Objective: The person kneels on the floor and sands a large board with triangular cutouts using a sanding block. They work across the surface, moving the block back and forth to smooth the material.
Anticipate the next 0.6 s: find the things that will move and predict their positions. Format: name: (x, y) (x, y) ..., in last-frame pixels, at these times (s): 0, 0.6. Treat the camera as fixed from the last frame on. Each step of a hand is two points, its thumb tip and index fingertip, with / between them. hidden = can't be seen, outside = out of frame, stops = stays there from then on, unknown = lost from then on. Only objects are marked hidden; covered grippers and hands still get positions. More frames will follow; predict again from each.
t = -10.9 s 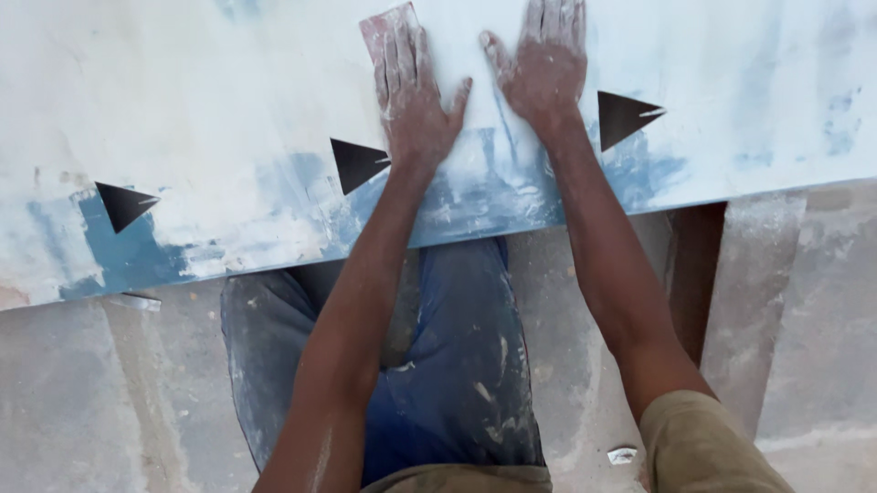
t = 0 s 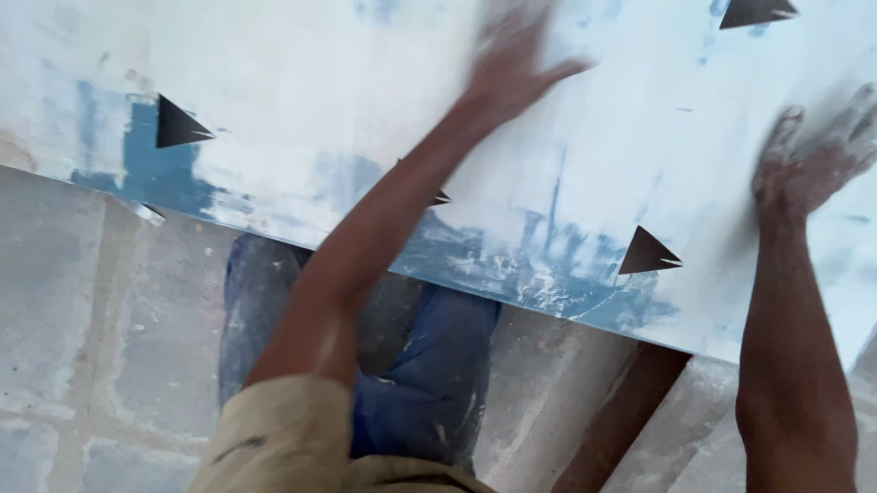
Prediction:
left hand: (558, 52)/outside outside
right hand: (788, 118)/(865, 92) outside

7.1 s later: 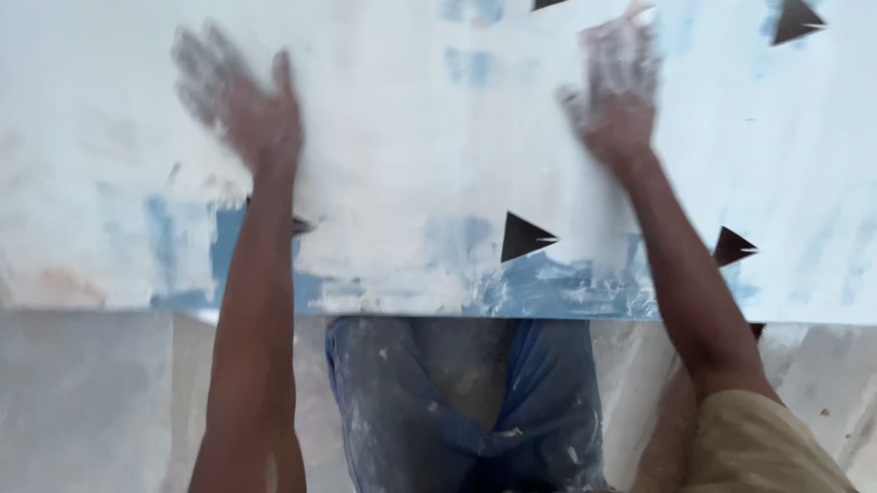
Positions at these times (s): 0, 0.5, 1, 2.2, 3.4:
pinkish sandpaper block: (617, 44) (602, 135) (589, 217) outside (634, 21)
right hand: (583, 69)/(620, 22) (519, 122)/(570, 66) (539, 235)/(575, 194) outside (614, 3)/outside

